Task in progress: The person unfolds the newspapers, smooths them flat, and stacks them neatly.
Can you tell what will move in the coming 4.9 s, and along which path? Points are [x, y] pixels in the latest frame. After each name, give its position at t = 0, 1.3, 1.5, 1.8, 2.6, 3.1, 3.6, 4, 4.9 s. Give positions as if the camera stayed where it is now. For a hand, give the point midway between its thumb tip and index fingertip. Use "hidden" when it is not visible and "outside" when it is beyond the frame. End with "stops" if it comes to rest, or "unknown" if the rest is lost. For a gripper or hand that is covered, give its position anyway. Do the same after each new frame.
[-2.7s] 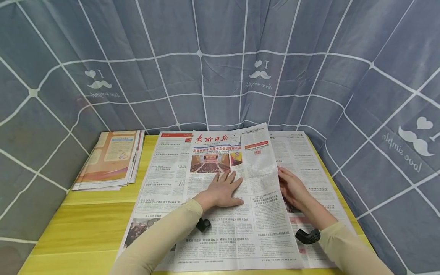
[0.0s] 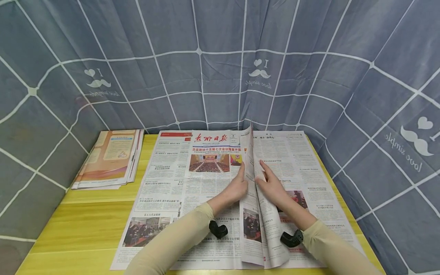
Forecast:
newspaper with red masthead and photos: [237, 194] [243, 194] [243, 194] [242, 194] [237, 192] [232, 190] [231, 189] [228, 187] [220, 184]
left hand: [242, 170] [241, 162] [239, 159] [234, 156] [214, 148] [199, 142] [187, 136] [176, 133] [150, 130]
right hand: [256, 169] [267, 170] [268, 170] [268, 169] [266, 164] [269, 161] [274, 159] [280, 156] [296, 155]

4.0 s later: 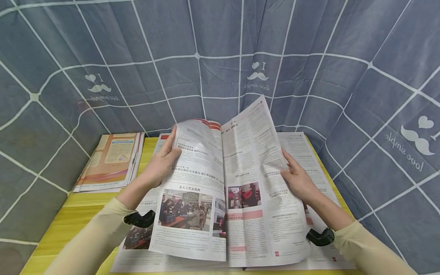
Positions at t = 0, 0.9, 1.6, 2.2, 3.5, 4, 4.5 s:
left hand: [174, 135] [148, 133] [138, 137] [133, 147] [138, 174] [140, 177] [141, 176]
right hand: [279, 157] [295, 156] [309, 154] [318, 157] [324, 170] [326, 177] [327, 180]

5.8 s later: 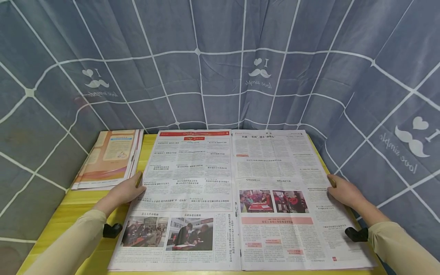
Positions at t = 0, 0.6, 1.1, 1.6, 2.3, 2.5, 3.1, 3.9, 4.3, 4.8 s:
newspaper with red masthead and photos: [234, 193] [241, 199] stops
folded newspaper with orange advertisement: [109, 158] [109, 158] [109, 158] [109, 158] [109, 158] [111, 159] [111, 158] [113, 157] [112, 157] [113, 148]
left hand: [139, 181] [136, 180] [134, 171] [127, 171] [95, 178] [89, 180] [90, 181] [82, 180] [83, 177] [77, 167]
right hand: [329, 182] [326, 180] [306, 174] [274, 172] [220, 180] [208, 183] [185, 187] [175, 189] [176, 187] [180, 185]

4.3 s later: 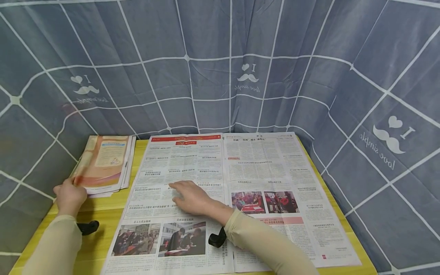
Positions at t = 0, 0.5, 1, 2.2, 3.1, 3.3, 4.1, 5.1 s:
folded newspaper with orange advertisement: [102, 163] [103, 153] [124, 142] [202, 158] [220, 170] [221, 173] [222, 177] [221, 179]
left hand: [72, 184] [66, 174] [86, 164] [171, 171] [197, 177] [198, 179] [200, 184] [198, 185]
right hand: [168, 191] [171, 188] [176, 177] [216, 162] [239, 173] [239, 176] [240, 179] [244, 179]

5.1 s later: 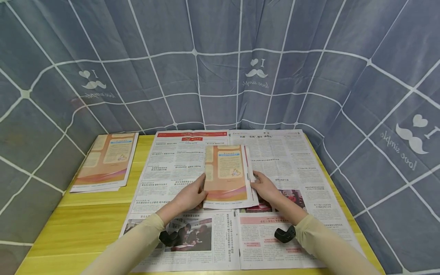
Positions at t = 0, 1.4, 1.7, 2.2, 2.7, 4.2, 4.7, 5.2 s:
folded newspaper with orange advertisement: [228, 176] [226, 176] [226, 176] [225, 175] [222, 171] [206, 173] stops
left hand: [204, 182] [210, 193] [210, 194] [210, 193] [212, 174] [184, 147] [169, 152] [159, 161]
right hand: [250, 177] [248, 182] [248, 185] [234, 194] [230, 186] [217, 182] [252, 172] [256, 173]

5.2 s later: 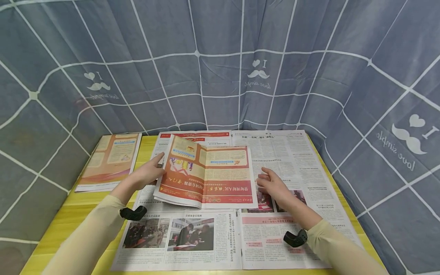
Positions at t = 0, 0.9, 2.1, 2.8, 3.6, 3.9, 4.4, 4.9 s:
folded newspaper with orange advertisement: [206, 174] [208, 177] [228, 183] stops
left hand: [162, 161] [163, 171] [181, 179] [180, 182] [188, 194] [186, 194] [186, 189] [185, 181]
right hand: [258, 173] [255, 175] [273, 180] [273, 181] [267, 190] stops

